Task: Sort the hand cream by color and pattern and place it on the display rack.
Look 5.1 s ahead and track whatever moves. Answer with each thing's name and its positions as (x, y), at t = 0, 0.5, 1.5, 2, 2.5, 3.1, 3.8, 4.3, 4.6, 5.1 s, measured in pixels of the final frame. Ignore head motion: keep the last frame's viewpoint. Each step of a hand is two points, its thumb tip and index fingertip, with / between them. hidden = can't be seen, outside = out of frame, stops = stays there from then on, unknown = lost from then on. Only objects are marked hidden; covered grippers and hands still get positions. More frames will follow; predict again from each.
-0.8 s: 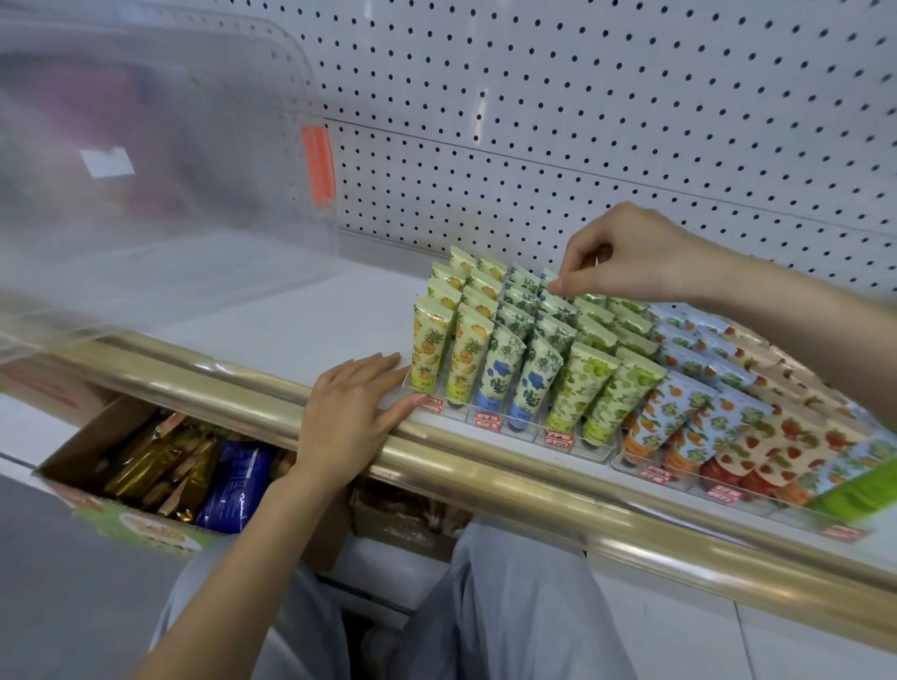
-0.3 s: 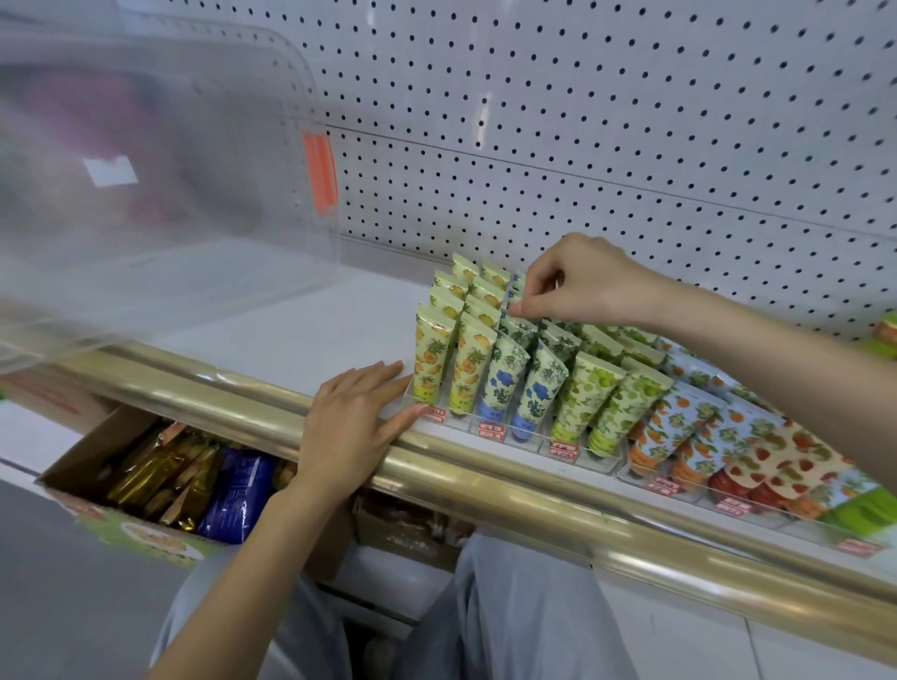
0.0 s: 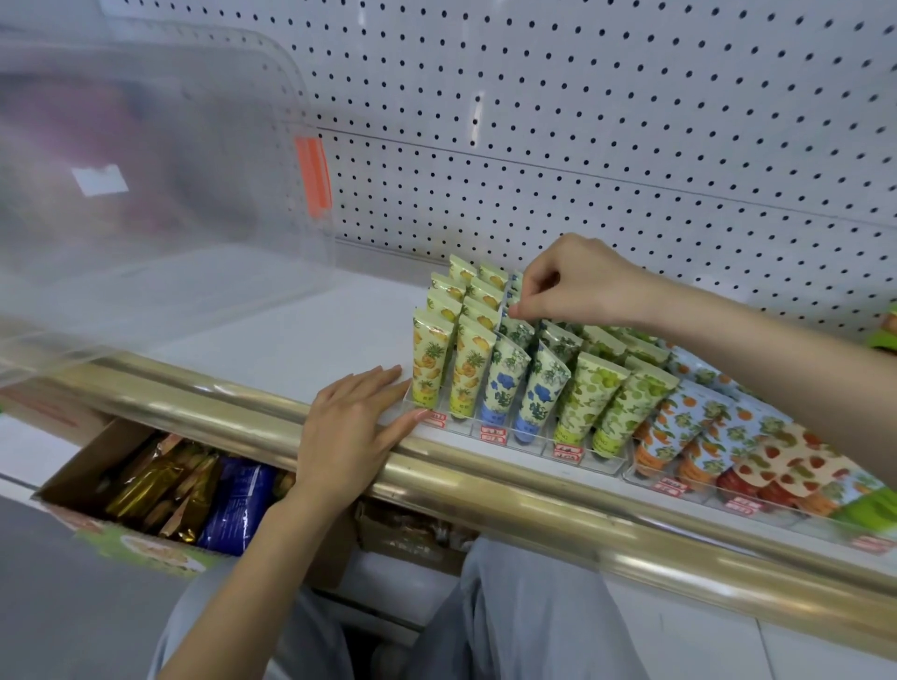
right hand: (504, 306)/(527, 317) (525, 291)/(551, 303) (528, 313)/(562, 326) (449, 285)/(473, 302) (452, 317)/(477, 321) (443, 271)/(467, 285) (424, 282)/(449, 293) (406, 307)/(439, 314) (416, 307)/(443, 318) (440, 251)/(460, 258)

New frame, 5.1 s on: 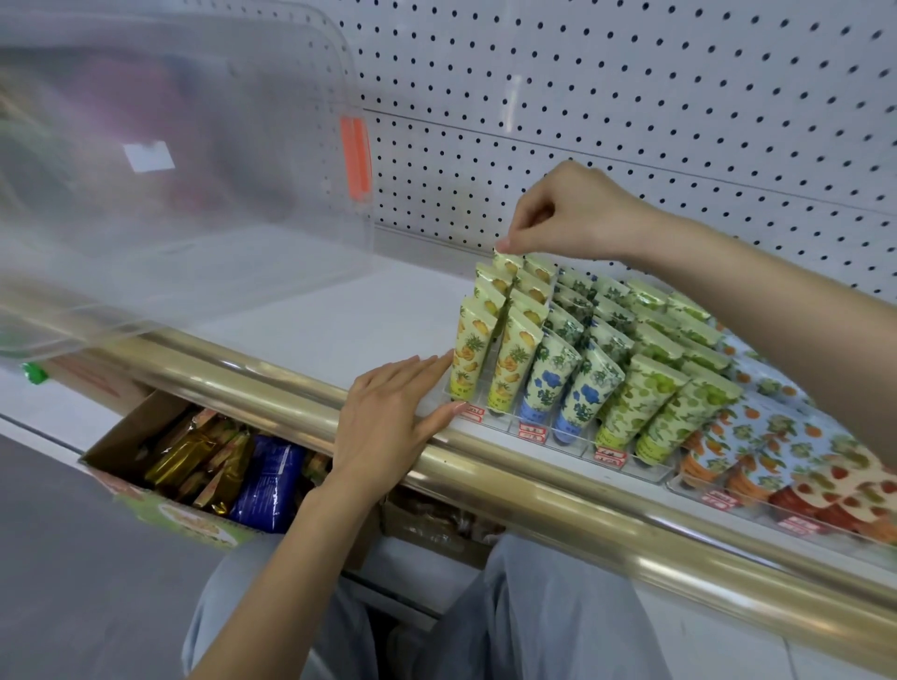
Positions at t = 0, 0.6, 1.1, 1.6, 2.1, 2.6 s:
right hand: (490, 240)/(509, 249) (480, 257)/(506, 267) (497, 238)/(521, 252) (515, 269)/(542, 281) (517, 243)/(547, 264) (522, 274)/(532, 281)

